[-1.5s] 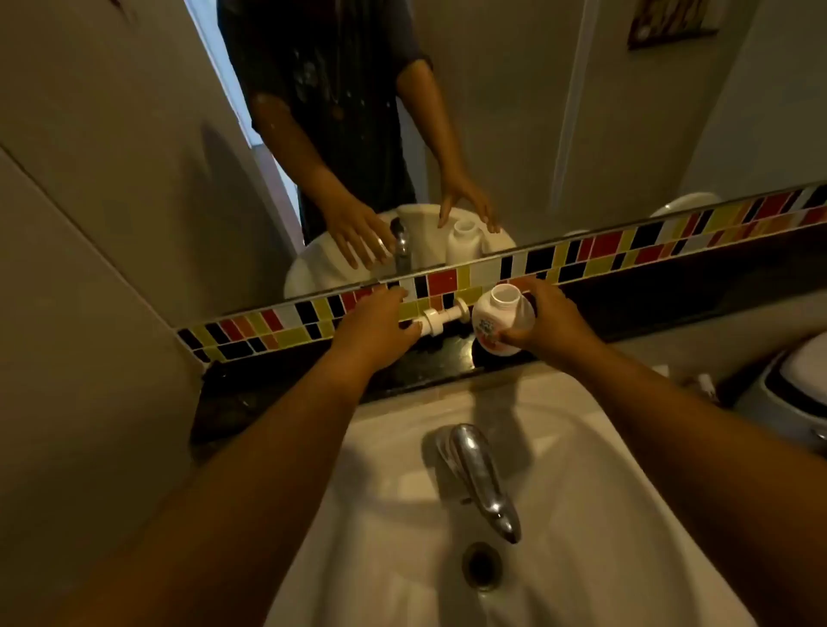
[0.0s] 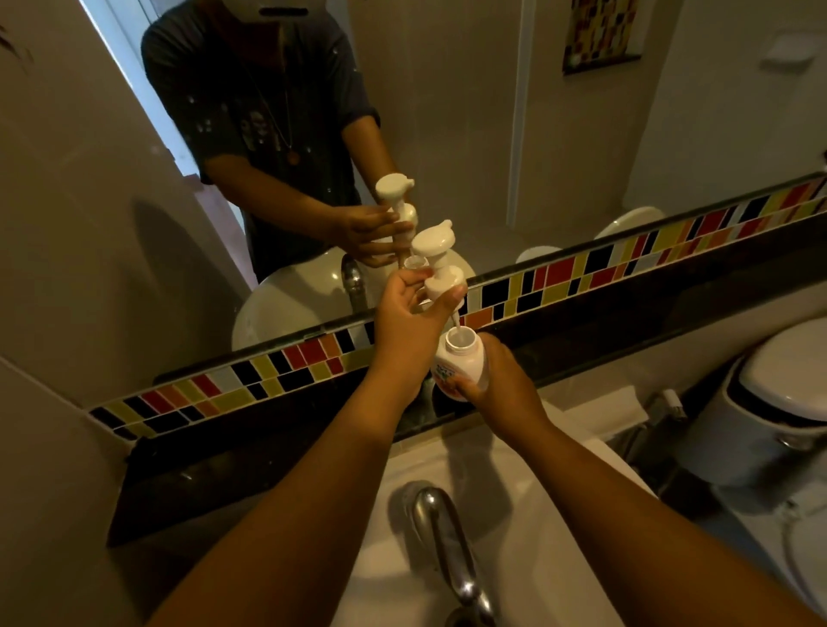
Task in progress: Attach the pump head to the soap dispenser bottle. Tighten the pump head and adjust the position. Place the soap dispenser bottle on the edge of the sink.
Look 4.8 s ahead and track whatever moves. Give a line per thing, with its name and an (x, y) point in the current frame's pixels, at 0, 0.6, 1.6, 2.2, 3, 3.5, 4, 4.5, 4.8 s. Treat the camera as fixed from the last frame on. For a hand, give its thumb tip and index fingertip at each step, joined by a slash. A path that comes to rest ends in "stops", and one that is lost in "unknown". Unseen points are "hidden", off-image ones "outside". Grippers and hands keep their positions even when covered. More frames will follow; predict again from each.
white pump head: (439, 265) (458, 315) (456, 323) (455, 321) (454, 319) (454, 318) (453, 314) stops
left hand: (458, 287)/(431, 267) (471, 341)/(454, 315) (463, 348)/(445, 317) (471, 343)/(442, 305) (468, 342)/(449, 311) (473, 341)/(449, 312) (462, 336)/(453, 303) (459, 362)/(440, 308) (455, 359)/(444, 321)
right hand: (436, 372)/(458, 340) (441, 374)/(465, 339) (449, 376)/(468, 338) (449, 374)/(465, 335) (455, 373)/(463, 333) (454, 371)/(459, 331) (454, 366)/(458, 327) (490, 340)/(485, 308) (472, 310)/(441, 281)

